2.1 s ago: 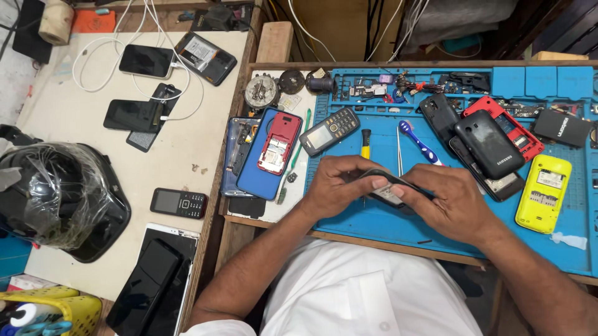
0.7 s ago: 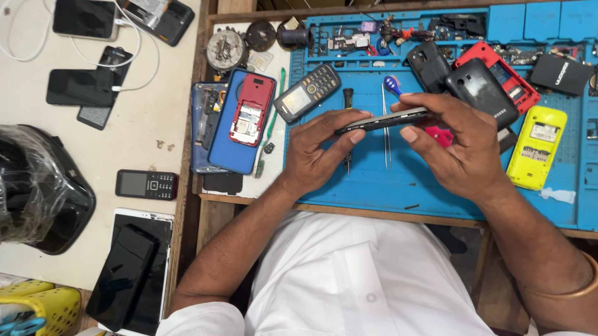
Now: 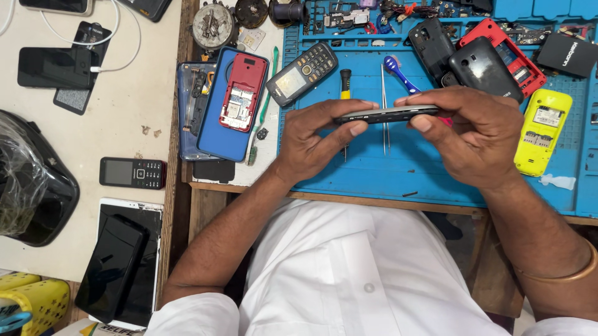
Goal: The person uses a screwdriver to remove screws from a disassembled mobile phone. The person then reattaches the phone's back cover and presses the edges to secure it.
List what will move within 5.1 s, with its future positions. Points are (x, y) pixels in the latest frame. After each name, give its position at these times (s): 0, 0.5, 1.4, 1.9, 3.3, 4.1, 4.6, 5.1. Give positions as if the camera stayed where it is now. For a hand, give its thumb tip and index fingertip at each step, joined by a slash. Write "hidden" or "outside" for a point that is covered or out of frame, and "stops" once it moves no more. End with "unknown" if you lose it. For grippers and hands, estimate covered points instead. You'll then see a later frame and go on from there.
black phone without back cover: (387, 115) (389, 111) (390, 139) (399, 136) (403, 118) (397, 109) (394, 118) (402, 112)
left hand: (360, 129)/(366, 106) (366, 135)/(366, 102) (378, 150)/(383, 120) (383, 148)/(380, 132) (362, 121)/(371, 104) (363, 124)/(366, 101) (361, 125)/(367, 109) (361, 125)/(368, 102)
right hand: (415, 119)/(416, 100) (421, 118)/(420, 95) (386, 145)/(395, 127) (391, 138)/(400, 127) (421, 128)/(441, 103) (433, 109)/(431, 92) (408, 118)/(400, 100) (423, 111)/(415, 99)

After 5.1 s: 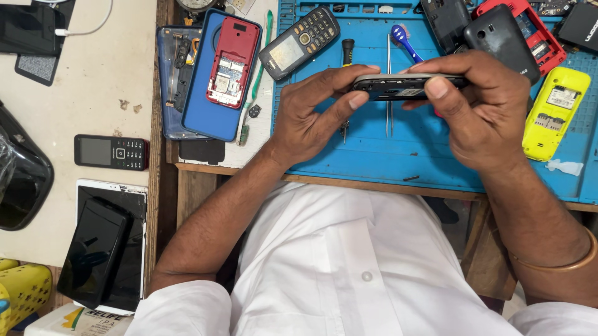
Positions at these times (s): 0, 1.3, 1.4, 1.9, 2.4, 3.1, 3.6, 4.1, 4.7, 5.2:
black phone without back cover: (407, 86) (383, 92) (383, 90) (385, 99) (386, 100) (386, 102) (383, 101) (379, 104) (379, 82) (390, 96)
left hand: (361, 101)/(369, 74) (357, 96)/(363, 72) (359, 100)/(364, 76) (371, 112)/(374, 81) (374, 115)/(377, 90) (375, 115)/(377, 90) (374, 111)/(378, 88) (375, 117)/(374, 89) (339, 83)/(343, 54) (355, 95)/(363, 71)
right hand: (433, 84)/(423, 70) (406, 95)/(405, 80) (404, 102)/(406, 71) (396, 111)/(399, 85) (387, 112)/(394, 87) (385, 115)/(397, 85) (387, 111)/(397, 89) (382, 117)/(395, 95) (392, 104)/(408, 82) (394, 111)/(409, 87)

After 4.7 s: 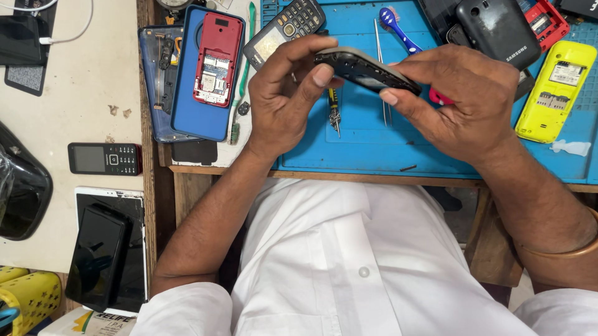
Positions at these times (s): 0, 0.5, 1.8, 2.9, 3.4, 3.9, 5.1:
black phone without back cover: (367, 72) (380, 86) (366, 101) (368, 70) (374, 57) (378, 50) (386, 67)
left hand: (324, 75)/(327, 44) (343, 86)/(350, 61) (337, 71)/(347, 62) (358, 81)/(369, 91) (360, 83)/(367, 97) (361, 89)/(362, 104) (357, 73)/(337, 88)
right hand: (382, 94)/(397, 70) (385, 101)/(399, 75) (385, 88)/(397, 99) (392, 85)/(402, 105) (391, 83)/(385, 104) (392, 95)/(388, 115) (391, 103)/(402, 108)

